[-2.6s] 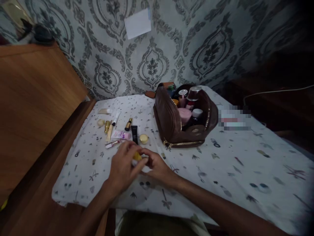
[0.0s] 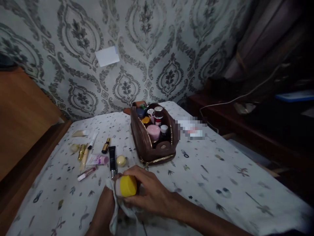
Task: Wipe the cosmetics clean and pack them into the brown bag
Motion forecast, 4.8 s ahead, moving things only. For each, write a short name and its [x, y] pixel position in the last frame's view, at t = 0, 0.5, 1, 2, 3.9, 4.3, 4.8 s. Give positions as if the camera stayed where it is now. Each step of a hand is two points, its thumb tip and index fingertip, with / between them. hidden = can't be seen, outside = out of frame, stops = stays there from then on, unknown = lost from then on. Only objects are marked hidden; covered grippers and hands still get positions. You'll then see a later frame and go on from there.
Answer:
small jar with yellow lid: [126, 186] [181, 129] [167, 135] [164, 142] stops
white wipe: [117, 205] [164, 165] hidden hidden [132, 167] hidden hidden
left hand: [126, 177]/[126, 175] [164, 157]/[162, 141] [157, 161]/[167, 145] [158, 159]/[164, 150] [127, 160]/[132, 152] [75, 152]/[79, 154] [80, 134]/[83, 127]
right hand: [125, 202]/[121, 178] [179, 135]/[182, 119] [164, 137]/[162, 131] [167, 143]/[168, 144] [170, 164]/[159, 154] [135, 172]/[126, 175] [109, 169]/[111, 172]

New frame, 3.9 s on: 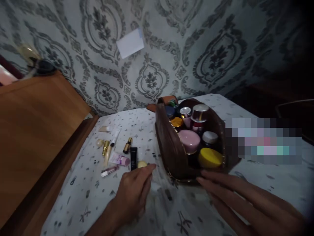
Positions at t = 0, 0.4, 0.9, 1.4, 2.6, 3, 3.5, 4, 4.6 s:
white wipe: [155, 189] hidden hidden hidden hidden [108, 180] [109, 178] [114, 171] [118, 165]
cream tube with white cap: [104, 129] [104, 129] [102, 125] [100, 119] [134, 195] [123, 195] [119, 196] [105, 187] [116, 191]
left hand: [149, 177]/[156, 167] [97, 152]/[101, 153] [103, 131]/[106, 124] [101, 123]/[100, 118] [131, 182]/[136, 173] [115, 165]/[120, 168] [114, 162]/[119, 163] [109, 161]/[115, 163] [119, 168]/[121, 168]
right hand: [220, 202]/[200, 183] [159, 198]/[147, 197] [127, 181]/[129, 181] [134, 178]/[134, 179] [129, 194]/[136, 177] [122, 209]/[124, 190] [120, 211]/[122, 191] [128, 196]/[123, 186] [133, 181]/[130, 179]

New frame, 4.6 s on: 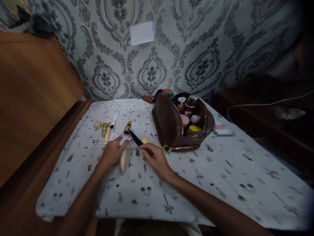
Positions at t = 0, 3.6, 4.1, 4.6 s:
white wipe: [125, 140] hidden hidden [164, 150]
cream tube with white cap: [124, 159] [178, 136] stops
right hand: [141, 149]/[138, 149] [178, 93]/[178, 97] [185, 95]/[180, 99] [183, 94]/[177, 96]

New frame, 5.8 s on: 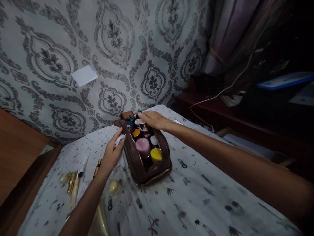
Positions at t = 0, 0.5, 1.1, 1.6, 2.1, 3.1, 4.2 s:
white wipe: [119, 139] [122, 169] [123, 175] [123, 176] [125, 176] [126, 175] [47, 198]
left hand: [124, 136]/[123, 127] [116, 171]/[129, 149] [113, 177]/[132, 153] [112, 181]/[131, 153] [116, 179]/[131, 152] [116, 183]/[131, 152] [56, 179]/[57, 175]
right hand: [137, 113]/[140, 123] [139, 130]/[137, 133] [129, 126]/[126, 129] [137, 113]/[134, 116] [150, 142]/[149, 146] [145, 149]/[146, 153] [124, 206]/[140, 210]

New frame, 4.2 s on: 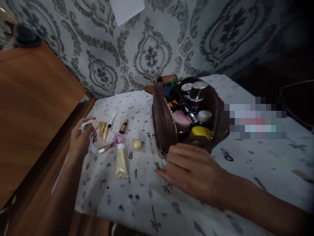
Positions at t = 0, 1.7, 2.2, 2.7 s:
white wipe: [90, 133] hidden hidden [167, 95]
cream tube with white cap: [121, 161] [229, 143] [202, 92] [189, 82]
right hand: [159, 167]/[175, 177] [305, 149]/[292, 120] [223, 90]/[235, 75] [213, 102]/[244, 93]

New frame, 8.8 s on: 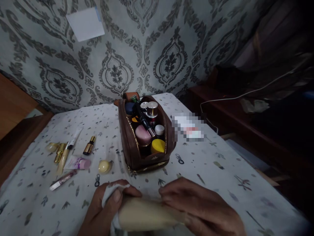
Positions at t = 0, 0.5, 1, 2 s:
white wipe: [113, 200] [147, 188] [145, 182] [144, 186]
cream tube with white cap: [150, 214] [161, 171] [169, 139] [147, 142]
left hand: [114, 188]/[128, 185] [142, 189]/[145, 154] [142, 187]/[147, 161] [133, 189]/[148, 160]

